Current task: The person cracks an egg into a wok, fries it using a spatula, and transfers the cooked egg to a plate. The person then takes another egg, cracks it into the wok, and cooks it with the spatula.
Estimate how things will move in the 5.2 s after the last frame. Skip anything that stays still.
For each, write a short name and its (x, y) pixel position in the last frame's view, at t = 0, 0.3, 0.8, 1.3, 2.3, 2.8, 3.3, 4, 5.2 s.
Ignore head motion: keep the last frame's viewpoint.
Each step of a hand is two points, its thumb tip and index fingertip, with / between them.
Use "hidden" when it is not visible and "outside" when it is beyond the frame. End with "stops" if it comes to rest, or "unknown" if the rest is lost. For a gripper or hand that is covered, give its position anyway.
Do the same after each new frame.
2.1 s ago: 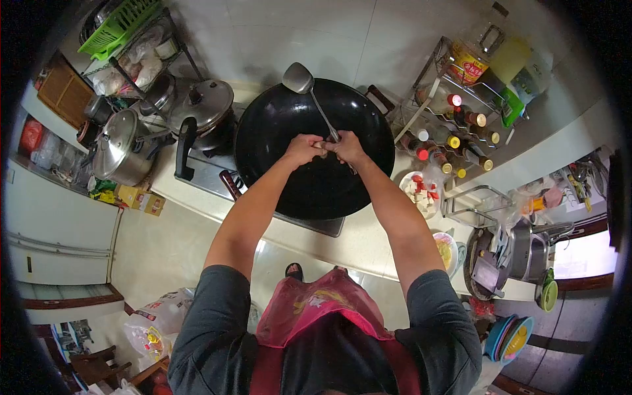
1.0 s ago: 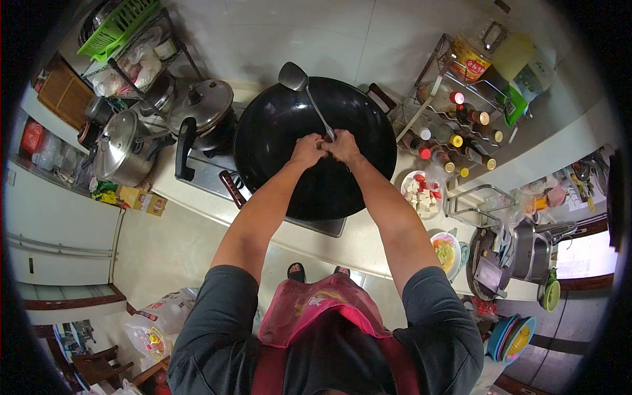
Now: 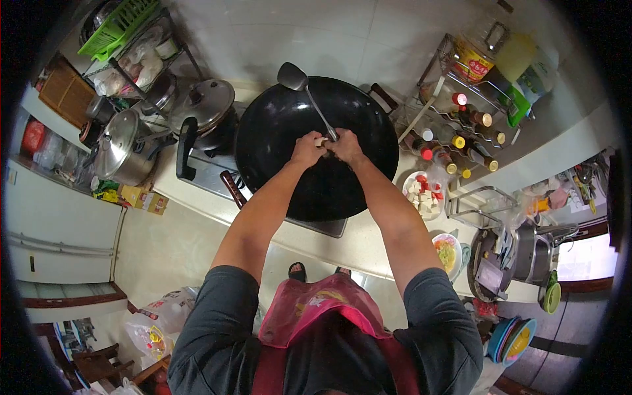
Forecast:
metal spatula: (314, 105) (315, 106) (314, 105) (308, 107) (307, 79) (301, 107) (328, 106) (548, 265) (544, 276)
brown eggshell: (322, 142) (321, 142) (322, 141) (320, 141) (322, 124) (317, 144) (312, 148) (491, 239) hidden
left hand: (324, 150)/(318, 135) (324, 149)/(318, 135) (326, 149)/(319, 135) (320, 149)/(320, 134) (324, 132)/(323, 109) (323, 155)/(321, 134) (314, 151)/(313, 136) (492, 243)/(490, 228) (532, 262)/(532, 259)
right hand: (326, 144)/(331, 141) (326, 143)/(330, 140) (328, 143)/(330, 140) (330, 144)/(332, 137) (332, 126)/(336, 114) (318, 147)/(326, 140) (323, 144)/(328, 140) (531, 289)/(529, 282) (536, 284)/(534, 283)

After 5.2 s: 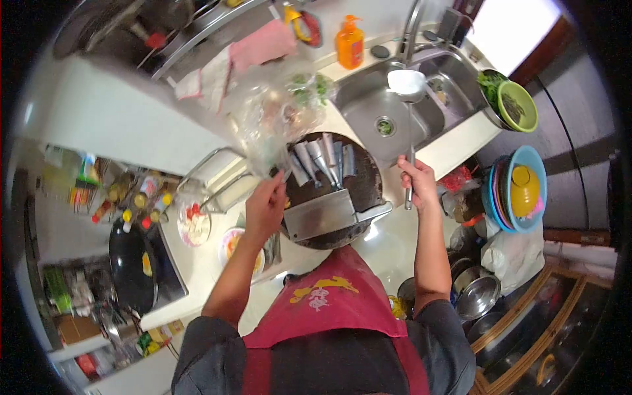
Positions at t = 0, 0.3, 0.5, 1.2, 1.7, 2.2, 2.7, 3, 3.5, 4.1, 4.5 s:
metal spatula: (410, 130) (379, 144) (269, 190) (146, 305) (148, 306) stops
left hand: (282, 188)/(284, 181) (209, 297)/(216, 295) (210, 328)/(216, 326) (225, 381)/(230, 380) (284, 367)/(291, 370) (257, 364)/(261, 364) (269, 365)/(272, 365) (265, 364)/(269, 364) stops
right hand: (401, 161)/(401, 159) (374, 180)/(373, 173) (285, 236)/(278, 222) (168, 313)/(158, 303) (171, 312)/(161, 305) stops

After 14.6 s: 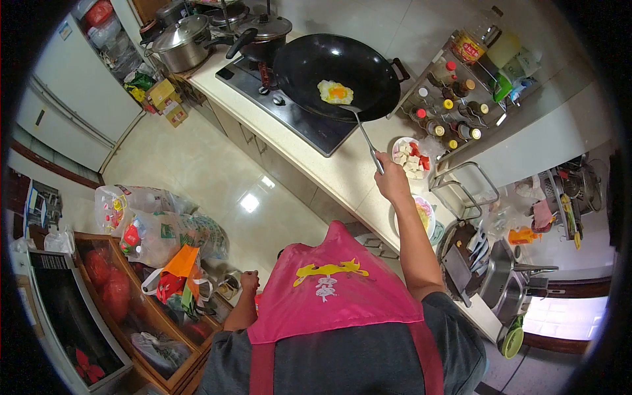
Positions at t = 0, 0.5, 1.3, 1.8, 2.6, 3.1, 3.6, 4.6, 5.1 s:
metal spatula: (362, 130) (362, 130) (362, 130) (362, 130) (363, 130) (362, 130) (362, 130) (350, 107) (362, 104)
egg white and yolk: (336, 93) (336, 93) (336, 93) (336, 93) (336, 93) (336, 93) (336, 93) (323, 91) (321, 93)
left hand: (257, 269)/(256, 273) (257, 270)/(256, 273) (258, 270)/(257, 274) (257, 270)/(257, 273) (256, 269)/(256, 273) (256, 269)/(256, 273) (257, 270)/(256, 273) (240, 282)/(241, 287) (235, 276)/(236, 279)
right hand: (380, 172)/(379, 154) (380, 172)/(379, 155) (380, 172)/(379, 155) (381, 172)/(378, 154) (380, 172)/(379, 155) (380, 172)/(379, 155) (380, 172)/(379, 155) (376, 133)/(370, 118) (389, 132)/(381, 116)

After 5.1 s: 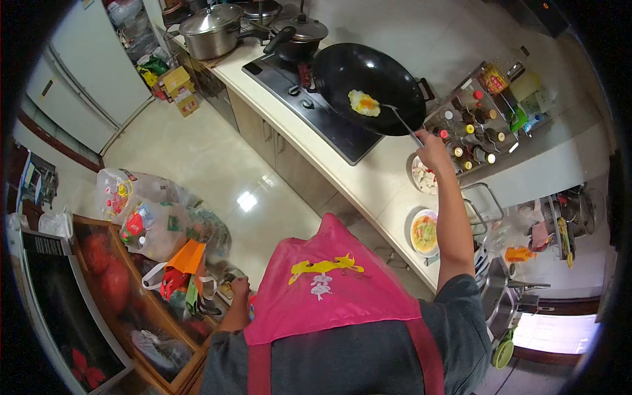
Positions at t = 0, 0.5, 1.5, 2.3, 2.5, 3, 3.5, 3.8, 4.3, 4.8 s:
metal spatula: (402, 120) (399, 116) (387, 112) (382, 112) (382, 115) (381, 119) (394, 112) stops
egg white and yolk: (364, 104) (370, 98) (360, 87) stops
left hand: (247, 276)/(247, 279) (258, 260)/(256, 264) (230, 231)/(228, 235) (231, 232)/(230, 235) (231, 230)/(230, 233) (232, 226)/(231, 229) stops
right hand: (424, 150)/(417, 134) (423, 146)/(416, 131) (408, 142)/(403, 127) (403, 141)/(399, 127) (404, 146)/(401, 131) (405, 150)/(399, 134) (412, 143)/(411, 130) (414, 147)/(419, 136) (411, 144)/(416, 136) (414, 140)/(416, 135)

